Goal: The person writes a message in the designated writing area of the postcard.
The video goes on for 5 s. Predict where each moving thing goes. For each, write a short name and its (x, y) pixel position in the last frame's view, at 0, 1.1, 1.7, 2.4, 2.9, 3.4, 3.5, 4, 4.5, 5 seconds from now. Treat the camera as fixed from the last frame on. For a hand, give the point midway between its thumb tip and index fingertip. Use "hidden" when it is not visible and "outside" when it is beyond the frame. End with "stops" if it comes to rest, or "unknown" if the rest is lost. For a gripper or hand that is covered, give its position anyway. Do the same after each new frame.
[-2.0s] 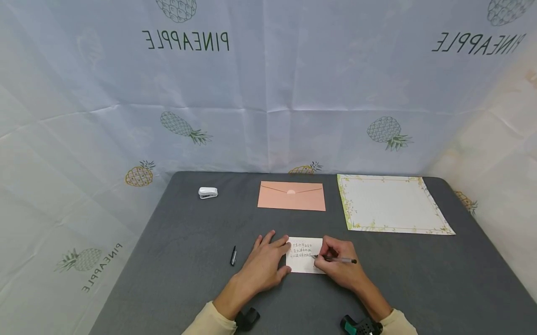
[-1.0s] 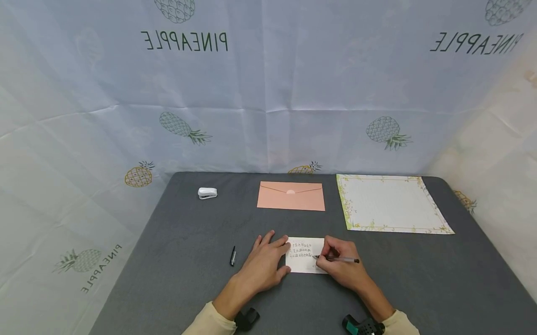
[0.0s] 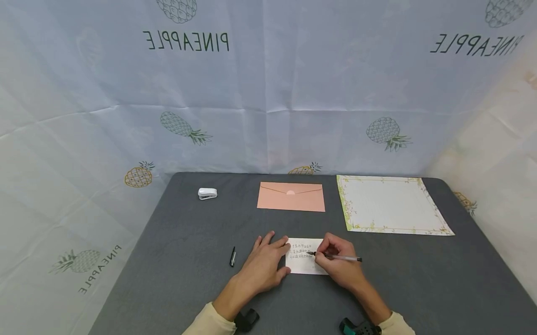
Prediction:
clear pen with black grip: (335, 256) (315, 265) (316, 266) stops
right hand: (319, 258) (301, 268) (301, 270) (302, 270) stops

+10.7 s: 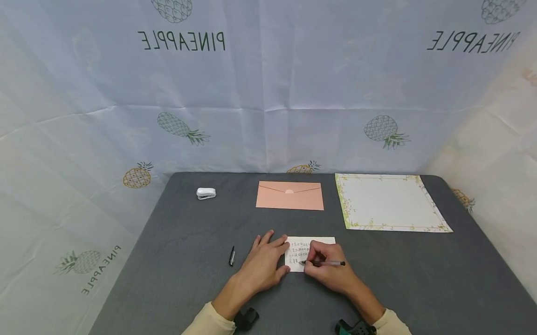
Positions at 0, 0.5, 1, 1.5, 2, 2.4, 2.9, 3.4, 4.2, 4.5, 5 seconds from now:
clear pen with black grip: (324, 262) (325, 262) (325, 263) (327, 262) (330, 258) (335, 250) (338, 246) (357, 245) (353, 249) (347, 250) (344, 251)
right hand: (309, 267) (310, 267) (312, 267) (313, 267) (315, 260) (320, 254) (323, 249) (342, 248) (339, 252) (332, 252) (330, 254)

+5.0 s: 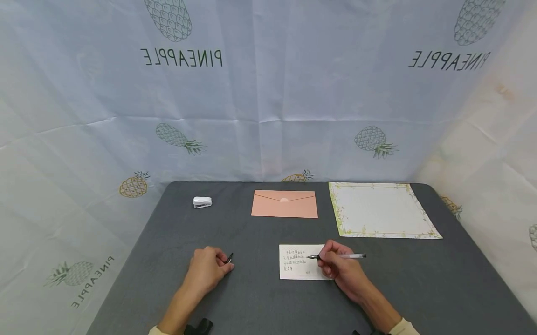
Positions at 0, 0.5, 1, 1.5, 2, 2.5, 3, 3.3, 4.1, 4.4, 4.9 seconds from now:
clear pen with black grip: (336, 256) (341, 257) (337, 263) (327, 266) (325, 267) (325, 267) (319, 270) (317, 271) (319, 273) (316, 268) (304, 282)
black pen cap: (229, 261) (229, 253) (258, 257) (282, 264) (288, 266) (288, 266) (291, 269) (290, 270) (293, 271) (290, 260) (296, 253)
left hand: (227, 270) (230, 263) (259, 266) (283, 272) (291, 276) (290, 276) (293, 278) (292, 277) (290, 277) (288, 264) (298, 248)
right hand: (323, 259) (327, 260) (325, 266) (315, 270) (312, 271) (313, 271) (305, 274) (302, 275) (303, 274) (310, 271) (303, 285)

